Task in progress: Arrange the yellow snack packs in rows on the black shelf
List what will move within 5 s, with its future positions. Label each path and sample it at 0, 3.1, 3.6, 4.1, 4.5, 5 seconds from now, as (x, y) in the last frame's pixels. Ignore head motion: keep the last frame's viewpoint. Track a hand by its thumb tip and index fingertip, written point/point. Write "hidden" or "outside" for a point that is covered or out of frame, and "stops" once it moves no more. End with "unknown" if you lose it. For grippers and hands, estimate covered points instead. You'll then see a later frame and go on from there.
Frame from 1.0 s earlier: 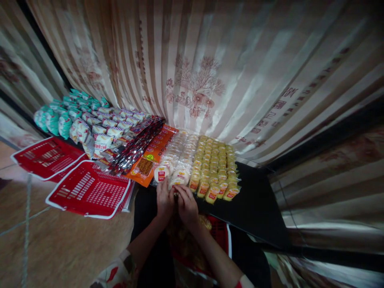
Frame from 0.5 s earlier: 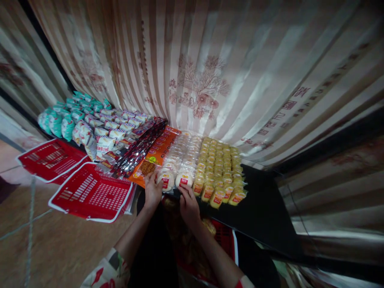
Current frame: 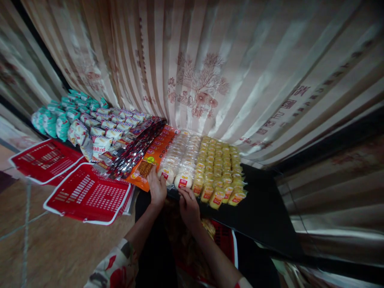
yellow snack pack with red label: hidden hidden hidden hidden (218, 247) (265, 256)
left hand: (162, 175)/(158, 167) (184, 221)/(186, 212) (187, 240)/(187, 232) (190, 239)/(191, 234) (208, 240)/(208, 237) (234, 248)/(237, 245)

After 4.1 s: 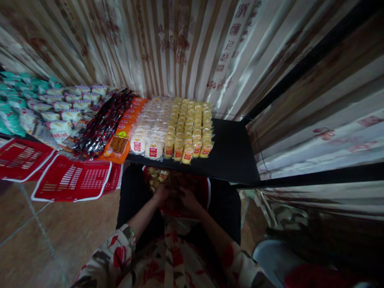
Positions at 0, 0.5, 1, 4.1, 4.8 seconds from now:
yellow snack pack with red label: hidden (185, 189) (214, 185) (214, 112) (214, 112)
left hand: (172, 192)/(174, 188) (181, 187)/(182, 185) (201, 188)/(204, 185) (240, 174)/(234, 160) (166, 179)/(168, 175)

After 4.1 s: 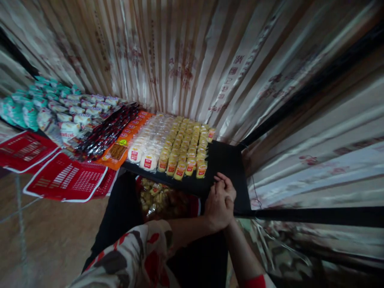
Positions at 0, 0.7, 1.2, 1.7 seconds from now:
left hand: (228, 197)/(224, 182) (157, 192)/(159, 187) unknown
right hand: (219, 182)/(217, 174) (172, 196)/(170, 190) unknown

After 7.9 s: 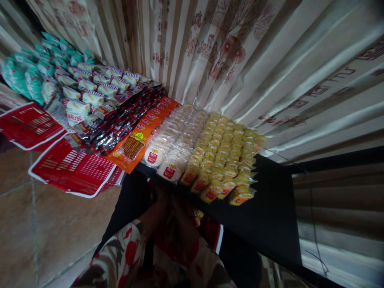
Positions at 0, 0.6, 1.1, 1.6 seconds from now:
yellow snack pack with red label: hidden hidden (208, 247) (256, 251)

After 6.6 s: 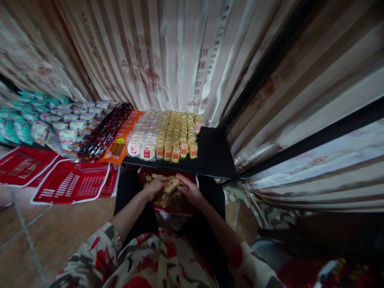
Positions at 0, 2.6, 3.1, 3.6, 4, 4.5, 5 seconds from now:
yellow snack pack with red label: (172, 186) (199, 130) stops

